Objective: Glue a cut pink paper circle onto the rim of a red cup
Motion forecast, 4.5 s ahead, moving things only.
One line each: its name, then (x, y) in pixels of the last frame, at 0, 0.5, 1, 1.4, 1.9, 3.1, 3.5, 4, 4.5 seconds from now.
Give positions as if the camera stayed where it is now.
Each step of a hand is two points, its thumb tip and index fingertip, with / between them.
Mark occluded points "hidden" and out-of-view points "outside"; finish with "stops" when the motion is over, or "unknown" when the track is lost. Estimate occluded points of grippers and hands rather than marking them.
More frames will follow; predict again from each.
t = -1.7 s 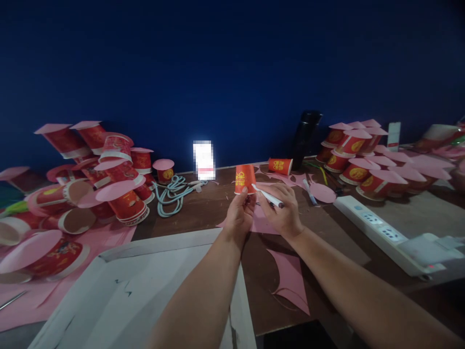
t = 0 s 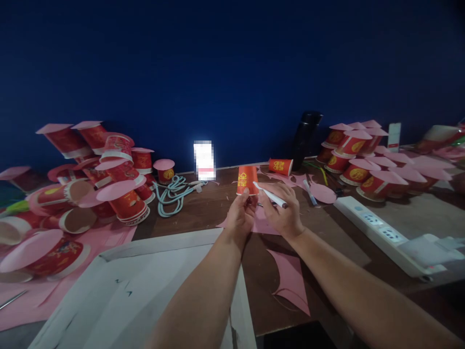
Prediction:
red paper cup with gold print: (247, 180) (239, 179) (247, 182) (256, 183) (265, 192) (252, 185) stops
white marker pen: (271, 196) (271, 194) (275, 191) (286, 187) (292, 184) (281, 194) (280, 194) (275, 196) (274, 196)
left hand: (247, 190)/(246, 190) (236, 192)/(236, 191) (248, 198)/(246, 196) (262, 200)/(263, 199) (266, 194)/(257, 188) (246, 187)/(247, 185) stops
right hand: (263, 194)/(258, 185) (263, 192)/(258, 186) (262, 186)/(264, 184) (271, 183)/(273, 183) (280, 180)/(279, 178) (272, 190)/(268, 185) (270, 190)/(267, 186) (266, 193)/(263, 190) (264, 193)/(262, 190)

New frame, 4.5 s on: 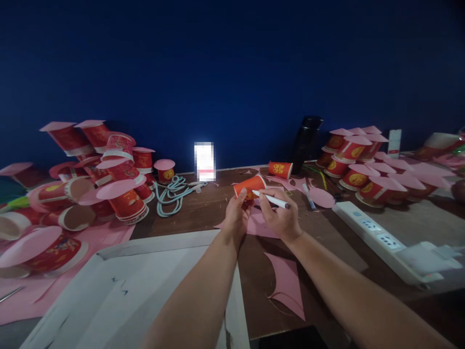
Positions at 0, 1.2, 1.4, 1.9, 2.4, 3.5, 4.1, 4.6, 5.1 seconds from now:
white marker pen: (272, 199) (272, 199) (271, 199) (281, 196) (279, 195) (274, 197) stops
right hand: (262, 196)/(260, 193) (263, 196)/(261, 193) (263, 196)/(261, 192) (271, 192)/(268, 187) (268, 193)/(266, 187) (264, 195)/(262, 189) stops

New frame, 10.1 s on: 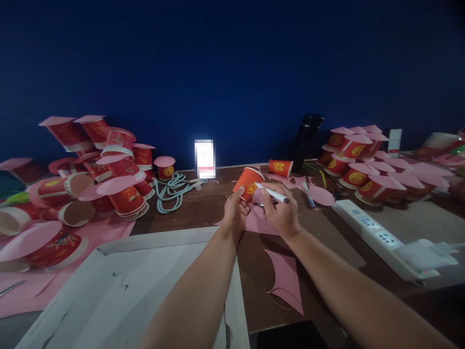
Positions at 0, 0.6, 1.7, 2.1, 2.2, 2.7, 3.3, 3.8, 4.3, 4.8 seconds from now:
white marker pen: (272, 193) (271, 194) (271, 194) (271, 194) (271, 194) (271, 194) (269, 195) (269, 195) (271, 193) (288, 186)
right hand: (264, 192)/(261, 185) (262, 193)/(260, 186) (262, 193)/(260, 188) (262, 193)/(260, 188) (262, 193)/(260, 188) (263, 192)/(260, 187) (261, 194)/(259, 189) (261, 194)/(258, 189) (262, 192)/(260, 187) (280, 183)/(279, 174)

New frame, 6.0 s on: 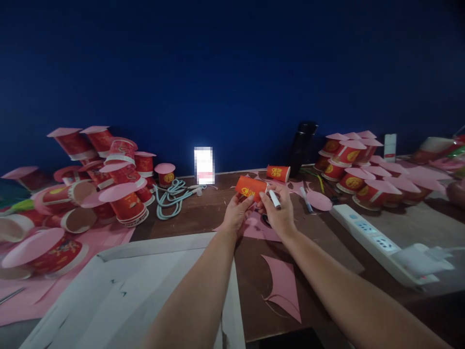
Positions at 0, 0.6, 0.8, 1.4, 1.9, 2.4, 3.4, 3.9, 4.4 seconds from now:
red paper cup with gold print: (252, 189) (242, 191) (247, 190) (254, 181) (249, 183) (244, 185) (245, 185) (248, 187) (249, 188)
white marker pen: (274, 199) (271, 201) (278, 197) (285, 196) (277, 198) (276, 198) (269, 202) stops
left hand: (255, 195)/(248, 190) (251, 193)/(244, 190) (253, 195)/(247, 189) (244, 189)/(246, 196) (248, 195)/(250, 196) (244, 194)/(242, 196) (252, 196)/(248, 195) stops
right hand: (261, 193)/(269, 189) (260, 192)/(263, 192) (266, 189)/(269, 191) (270, 188)/(277, 188) (263, 190)/(268, 191) (265, 194)/(262, 184) (259, 200)/(257, 194) stops

